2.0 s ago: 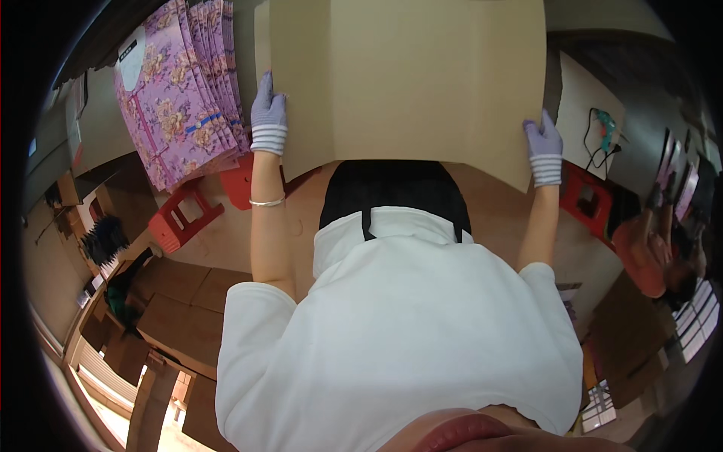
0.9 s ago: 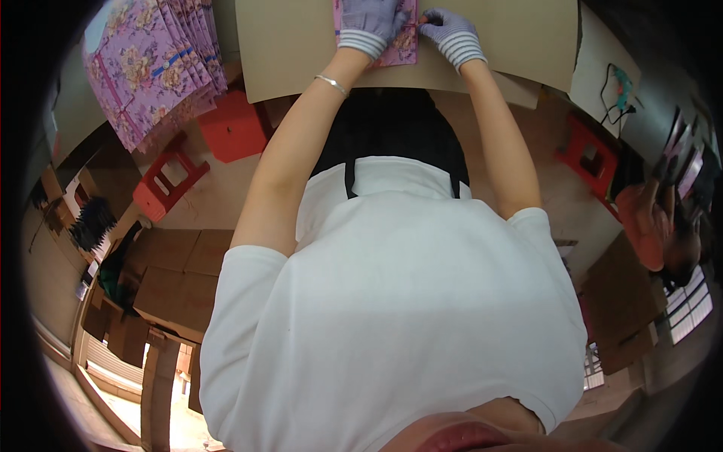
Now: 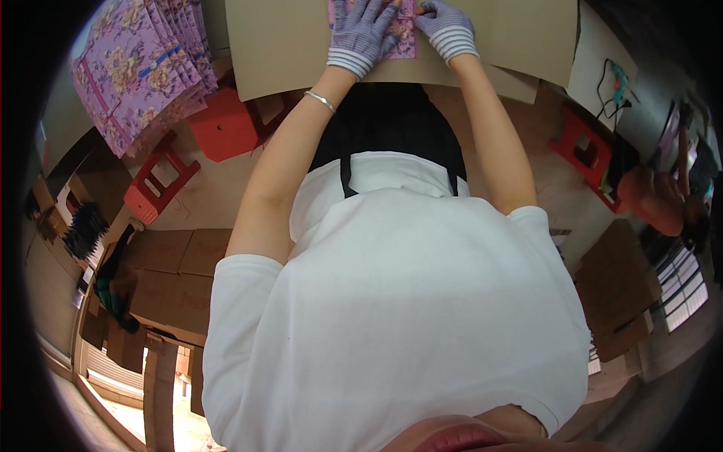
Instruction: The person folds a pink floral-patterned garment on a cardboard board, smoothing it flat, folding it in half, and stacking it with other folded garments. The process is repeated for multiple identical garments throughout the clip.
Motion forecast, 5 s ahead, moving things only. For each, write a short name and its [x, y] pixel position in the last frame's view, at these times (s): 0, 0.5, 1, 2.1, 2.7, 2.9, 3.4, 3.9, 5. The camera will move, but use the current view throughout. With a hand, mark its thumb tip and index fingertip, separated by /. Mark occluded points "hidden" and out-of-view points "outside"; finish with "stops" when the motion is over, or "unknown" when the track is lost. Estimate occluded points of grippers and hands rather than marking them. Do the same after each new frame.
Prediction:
pink floral paper garment with brown backing: [407, 11] [408, 10] outside outside outside outside outside outside outside
left hand: [395, 36]/[391, 4] [398, 34]/[392, 3] [388, 42]/[400, 9] [411, 81]/[412, 42] [373, 3]/outside [373, 3]/outside [378, 9]/outside [388, 19]/outside [387, 24]/[399, 3]
right hand: [415, 18]/[422, 14] [415, 18]/[424, 14] [407, 57]/[426, 32] [431, 48]/[441, 29] [581, 19]/[570, 6] outside outside outside outside

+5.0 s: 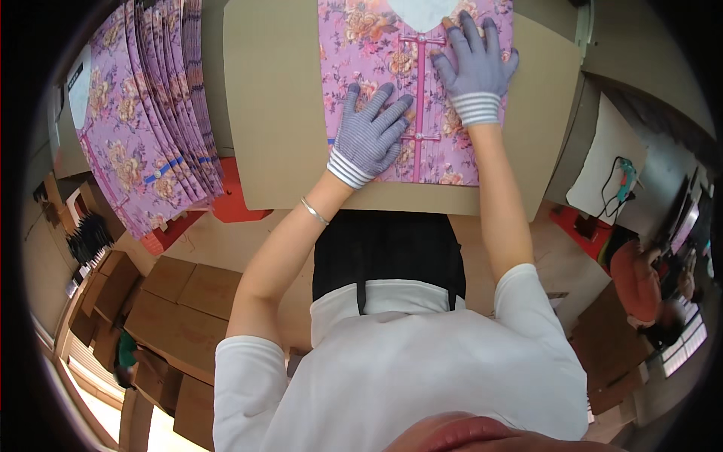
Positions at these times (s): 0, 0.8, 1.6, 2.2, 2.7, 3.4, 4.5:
pink floral paper garment with brown backing: [418, 66] [417, 61] [416, 65] [423, 68] [419, 87] [418, 128] [420, 128]
left hand: [394, 141]/[408, 118] [393, 153]/[403, 124] [406, 98]/[423, 66] [407, 102]/[424, 71] [402, 108]/[420, 79] [403, 160]/[423, 131] [382, 152]/[399, 120]
right hand: [435, 55]/[447, 25] [432, 49]/[443, 19] [438, 128]/[437, 92] outside [430, 214]/[432, 194] [505, 62]/[488, 72] [487, 142]/[481, 135]

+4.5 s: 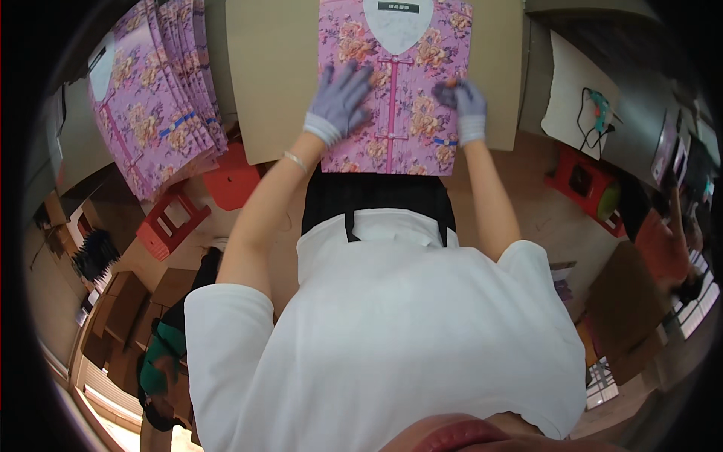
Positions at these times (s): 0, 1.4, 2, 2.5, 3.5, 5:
pink floral paper garment with brown backing: [393, 79] [149, 138] [149, 101] stops
left hand: [363, 104]/[374, 75] [189, 181]/[174, 173] [185, 59]/[162, 67] [184, 58]/[161, 64] [183, 62]/[165, 63] [234, 173]/[210, 162]
right hand: [455, 87]/[449, 82] [329, 127]/[325, 121] [484, 190]/[480, 190] [432, 253]/[430, 256] [444, 206]/[443, 206] outside

